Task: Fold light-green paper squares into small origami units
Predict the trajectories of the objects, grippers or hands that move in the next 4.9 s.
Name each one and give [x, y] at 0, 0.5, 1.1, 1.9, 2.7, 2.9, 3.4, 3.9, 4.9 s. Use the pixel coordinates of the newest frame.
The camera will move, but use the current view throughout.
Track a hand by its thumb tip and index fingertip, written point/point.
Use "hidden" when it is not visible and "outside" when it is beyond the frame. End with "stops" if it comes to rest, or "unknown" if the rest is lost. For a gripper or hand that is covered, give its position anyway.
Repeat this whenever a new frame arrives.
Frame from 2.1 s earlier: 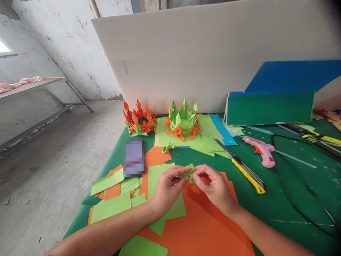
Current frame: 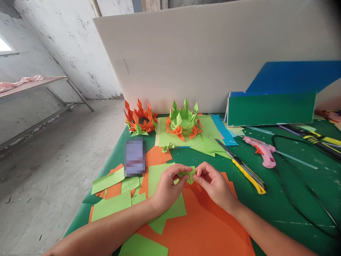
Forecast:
left hand: [188, 177]/[192, 172] [190, 180]/[191, 165] [190, 174]/[183, 162] [189, 178]/[188, 173] [191, 176]/[191, 172] [190, 175]/[190, 171] [191, 178]/[183, 172] [190, 180]/[186, 170] [191, 176]/[183, 167]
right hand: [194, 174]/[199, 179] [193, 176]/[199, 173] [191, 178]/[195, 176] [197, 173]/[196, 173] [194, 176]/[191, 178] [195, 176]/[190, 176] [193, 175]/[195, 178] [193, 177]/[194, 181] [197, 179]/[189, 178]

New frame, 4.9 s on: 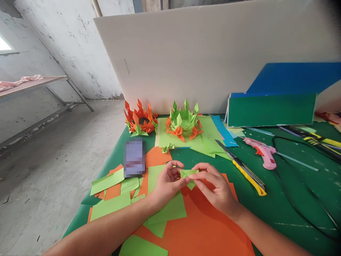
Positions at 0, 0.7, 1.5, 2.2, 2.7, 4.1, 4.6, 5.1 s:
small light-green origami paper: [189, 177] [191, 180] [189, 171] [188, 172] [189, 173] [190, 176] [195, 170] [195, 167]
left hand: [192, 178]/[183, 168] [194, 181]/[186, 175] [191, 176]/[184, 166] [192, 175]/[189, 171] [194, 177]/[192, 173] [193, 179]/[184, 167] [145, 148]/[147, 136] [179, 164]/[177, 157]
right hand: [197, 180]/[190, 180] [193, 180]/[195, 184] [197, 179]/[191, 178] [193, 177]/[193, 181] [194, 177]/[197, 182] [193, 179]/[193, 173] [197, 172]/[198, 168] [196, 171]/[198, 166]

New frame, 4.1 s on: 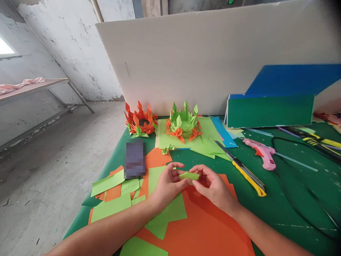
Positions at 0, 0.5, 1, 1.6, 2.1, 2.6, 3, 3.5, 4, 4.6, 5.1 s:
small light-green origami paper: [190, 176] [195, 170] [195, 168] [189, 173] [191, 176] [192, 179] [190, 179] [188, 180] [187, 177] [189, 184] [190, 184]
left hand: [193, 179]/[184, 168] [145, 149]/[148, 138] [179, 165]/[177, 158] [194, 175]/[187, 174] [193, 177]/[186, 173] [196, 179]/[192, 176] [193, 177]/[189, 174] [193, 177]/[189, 173] [191, 177]/[180, 171] [194, 184]/[183, 174] [193, 179]/[182, 171]
right hand: [193, 180]/[193, 174] [197, 173]/[197, 169] [196, 171]/[198, 167] [194, 177]/[193, 168] [195, 175]/[196, 173] [196, 176]/[195, 178] [194, 180]/[192, 181] [194, 181]/[191, 183] [193, 177]/[198, 186] [194, 181]/[195, 185] [196, 182]/[191, 182]

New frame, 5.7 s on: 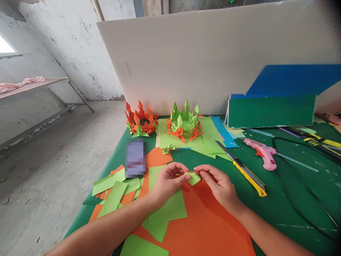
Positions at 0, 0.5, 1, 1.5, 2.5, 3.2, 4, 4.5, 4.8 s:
small light-green origami paper: [193, 178] [194, 184] [195, 187] [196, 188] [194, 184] [194, 181] [195, 182] [194, 184] [193, 177]
left hand: [192, 176]/[188, 173] [193, 182]/[192, 182] [193, 184]/[194, 185] [193, 185]/[193, 187] [192, 182]/[189, 183] [194, 179]/[189, 178] [197, 181]/[190, 180] [197, 183]/[191, 183] [193, 175]/[190, 174]
right hand: [201, 173]/[194, 172] [196, 180]/[193, 177] [197, 183]/[194, 182] [198, 184]/[199, 186] [196, 182]/[198, 184] [195, 180]/[194, 180] [194, 182]/[199, 181] [195, 181]/[200, 180] [196, 174]/[198, 175]

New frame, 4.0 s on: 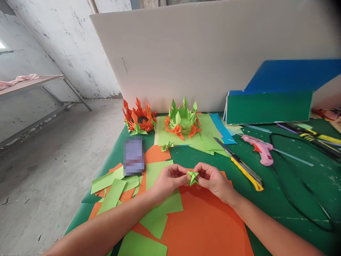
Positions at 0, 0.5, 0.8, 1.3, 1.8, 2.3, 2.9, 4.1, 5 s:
small light-green origami paper: [193, 178] [192, 181] [191, 173] [187, 168] [190, 170] [191, 172] [196, 177] [192, 167] [190, 169]
left hand: [194, 177]/[188, 176] [195, 179]/[189, 179] [191, 171]/[188, 170] [183, 170]/[183, 169] [183, 174]/[185, 174] [182, 174]/[187, 175] [194, 186]/[191, 183] [190, 173]/[187, 164] [190, 168]/[191, 164]
right hand: [192, 178]/[197, 177] [192, 178]/[198, 176] [194, 171]/[196, 172] [191, 174]/[189, 179] [193, 173]/[192, 179] [193, 171]/[192, 175] [194, 170]/[197, 175] [200, 168]/[198, 169] [195, 172]/[195, 173]

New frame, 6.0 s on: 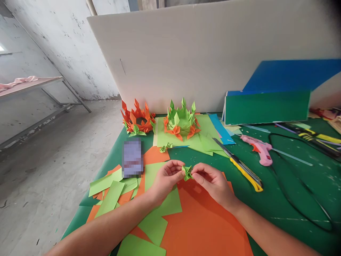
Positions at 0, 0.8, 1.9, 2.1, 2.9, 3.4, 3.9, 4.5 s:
left hand: [188, 171]/[185, 166] [190, 175]/[185, 173] [183, 180]/[187, 184] [184, 184]/[190, 188] [189, 173]/[190, 171] [189, 171]/[188, 176] [193, 175]/[193, 177] [187, 171]/[188, 182]
right hand: [194, 174]/[193, 176] [193, 177]/[192, 180] [191, 177]/[191, 184] [191, 179]/[193, 185] [195, 173]/[195, 177] [194, 182]/[192, 187] [195, 176]/[195, 182] [191, 177]/[191, 181]

